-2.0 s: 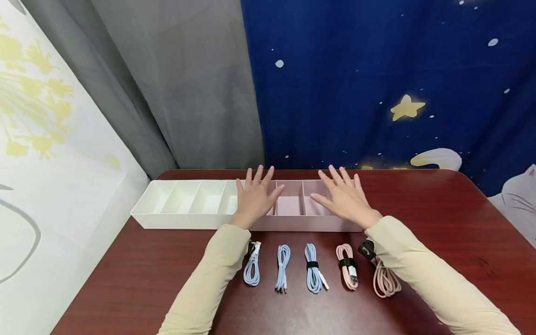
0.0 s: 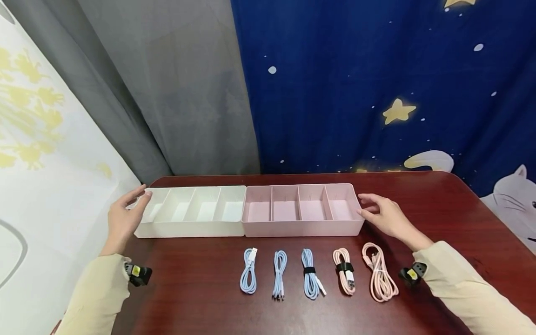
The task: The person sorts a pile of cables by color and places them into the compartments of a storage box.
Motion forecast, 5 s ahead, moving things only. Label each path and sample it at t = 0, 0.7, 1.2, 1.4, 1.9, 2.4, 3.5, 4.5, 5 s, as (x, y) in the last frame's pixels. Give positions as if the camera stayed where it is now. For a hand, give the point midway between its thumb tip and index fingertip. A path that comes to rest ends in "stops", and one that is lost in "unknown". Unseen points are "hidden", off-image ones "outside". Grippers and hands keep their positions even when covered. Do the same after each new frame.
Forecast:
white four-compartment storage box: (188, 211) (188, 211) (188, 211) (188, 212) (189, 212) (188, 213) (189, 211) (211, 210) (220, 211)
pink four-compartment storage box: (301, 209) (301, 209) (301, 209) (301, 210) (301, 210) (301, 210) (302, 210) (324, 209) (334, 209)
left hand: (141, 190) (123, 199) (125, 209) (126, 211) (123, 212) (125, 212) (125, 212) (147, 209) (156, 211)
right hand: (356, 203) (356, 206) (356, 208) (356, 209) (356, 209) (357, 209) (355, 209) (379, 208) (390, 208)

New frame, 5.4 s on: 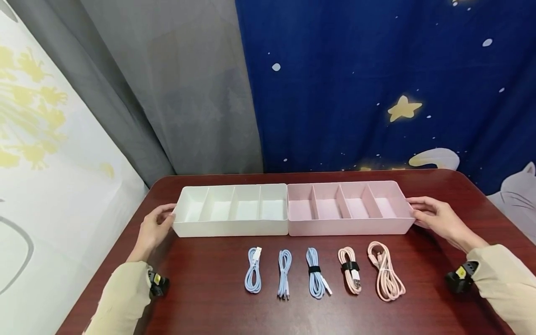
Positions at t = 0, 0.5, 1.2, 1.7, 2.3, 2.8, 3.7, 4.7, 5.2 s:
white four-compartment storage box: (232, 209) (244, 210) (252, 211) stops
pink four-compartment storage box: (348, 208) (361, 208) (371, 209) stops
left hand: (168, 209) (181, 210) (191, 211) (191, 211) (191, 212) (191, 212) (191, 207) stops
right hand: (403, 208) (417, 207) (429, 207) (431, 207) (428, 206) (432, 208) (433, 221) (393, 255) (385, 258)

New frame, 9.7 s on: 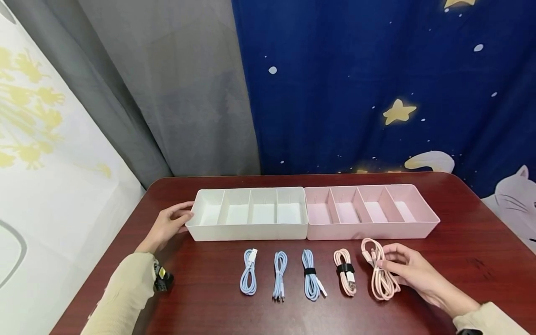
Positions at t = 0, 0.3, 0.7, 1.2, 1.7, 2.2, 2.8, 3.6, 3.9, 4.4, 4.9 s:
large coiled pink cable: (380, 269) (380, 272) (383, 272) (383, 270) (383, 266) (380, 264) (376, 258) (375, 254) (375, 251) (372, 241) (369, 228)
right hand: (375, 260) (375, 262) (377, 262) (379, 258) (378, 255) (376, 252) (370, 247) (370, 243) (370, 240) (367, 230) (364, 218)

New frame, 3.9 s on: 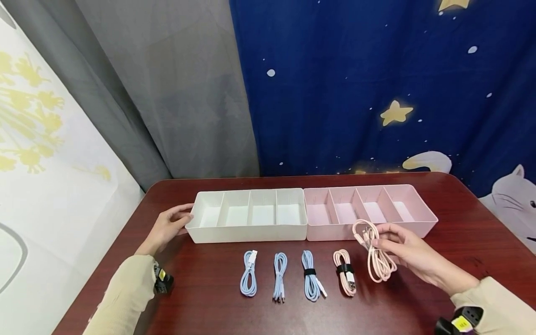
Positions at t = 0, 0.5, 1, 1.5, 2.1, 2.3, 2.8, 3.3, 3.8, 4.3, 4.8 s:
large coiled pink cable: (374, 250) (371, 241) (368, 228) (366, 220) (363, 211) (360, 209) (353, 207) (349, 201) (349, 199) (347, 201) (345, 203)
right hand: (369, 240) (366, 230) (362, 218) (361, 210) (358, 201) (355, 200) (348, 198) (344, 192) (344, 190) (344, 192) (340, 194)

